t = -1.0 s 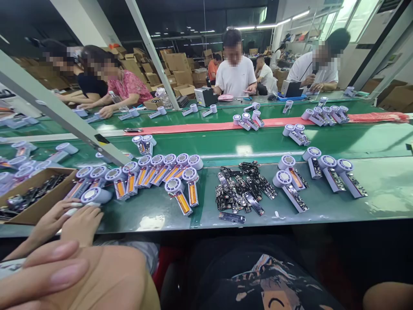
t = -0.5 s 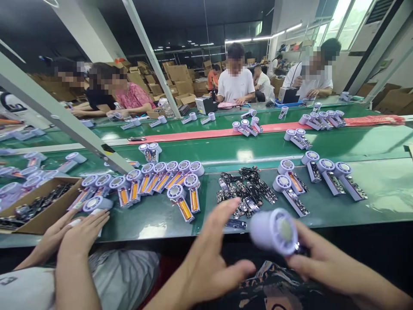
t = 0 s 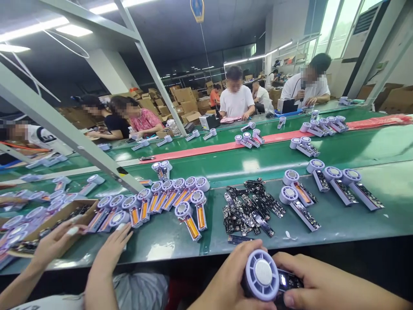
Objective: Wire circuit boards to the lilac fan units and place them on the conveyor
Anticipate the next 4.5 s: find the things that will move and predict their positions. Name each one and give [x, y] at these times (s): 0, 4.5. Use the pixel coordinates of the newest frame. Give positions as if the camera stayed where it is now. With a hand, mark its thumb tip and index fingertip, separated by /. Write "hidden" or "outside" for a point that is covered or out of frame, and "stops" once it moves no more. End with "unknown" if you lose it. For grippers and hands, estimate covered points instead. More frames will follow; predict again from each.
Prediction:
left hand: outside/[260, 242] [267, 259]/[258, 222]

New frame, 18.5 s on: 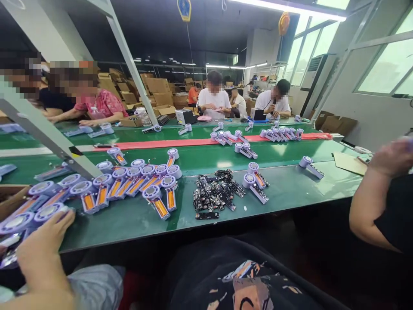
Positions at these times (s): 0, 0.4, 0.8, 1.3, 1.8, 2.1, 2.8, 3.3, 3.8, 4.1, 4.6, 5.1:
lilac fan unit with circuit board: [255, 187] [255, 187] [254, 191] [252, 187] [254, 188] [256, 185] [262, 176] stops
lilac fan unit with battery and circuit board: [257, 174] [257, 174] [257, 174] [257, 176] [255, 175] [270, 179] [273, 177] stops
lilac fan unit with orange battery: [156, 201] [156, 201] [156, 201] [156, 201] [156, 201] [156, 201] [156, 201] [166, 198] [174, 194] [196, 182] [197, 184] [198, 186]
lilac fan unit with orange battery: [170, 191] [170, 191] [170, 191] [170, 191] [170, 191] [170, 191] [170, 191] [170, 191] [186, 192] [206, 182] stops
pile of black circuit boards: [216, 192] [216, 192] [216, 192] [216, 192] [216, 192] [216, 192] [221, 187] [217, 187] [230, 183] [238, 181] [237, 178] [235, 176]

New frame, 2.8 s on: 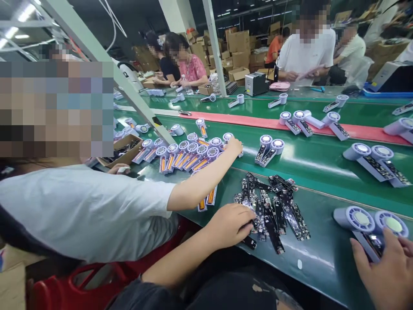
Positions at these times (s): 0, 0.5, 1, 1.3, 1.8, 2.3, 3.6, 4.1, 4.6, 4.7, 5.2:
lilac fan unit with battery and circuit board: [388, 236] [401, 243] stops
lilac fan unit with orange battery: [202, 203] [208, 198] [213, 193] [239, 188] [240, 192] [241, 194] [242, 221] [247, 221] [244, 220] [245, 220] [243, 229]
lilac fan unit with orange battery: [212, 195] [212, 195] [227, 195] [252, 191] [254, 192] [255, 191] [242, 203] [249, 204] stops
pile of black circuit boards: [271, 207] [266, 203] [286, 205] [302, 208] [302, 208] [301, 208] [300, 214] stops
narrow black circuit board: hidden hidden hidden hidden hidden hidden [288, 226] [247, 272] [223, 254] [220, 251] [213, 249]
left hand: [252, 225]/[256, 220] [217, 204]/[211, 189] [223, 210]/[223, 197] [246, 207]/[243, 189] [236, 214]/[239, 217] [238, 204]/[253, 202] [249, 223]/[261, 209] [238, 280]/[252, 252] [221, 256]/[216, 253] [219, 256]/[213, 254] [220, 246]/[211, 248]

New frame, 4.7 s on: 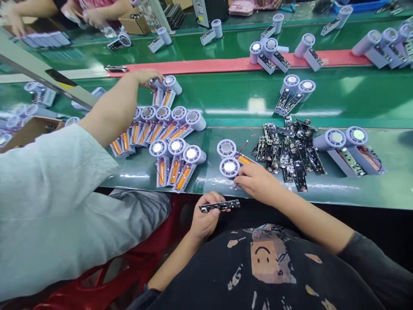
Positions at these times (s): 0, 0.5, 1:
left hand: [220, 210]/[213, 210] [218, 202]/[210, 206] [221, 197]/[214, 202]
right hand: [237, 182]/[234, 184] [277, 124]/[285, 118] [276, 130]/[272, 132]

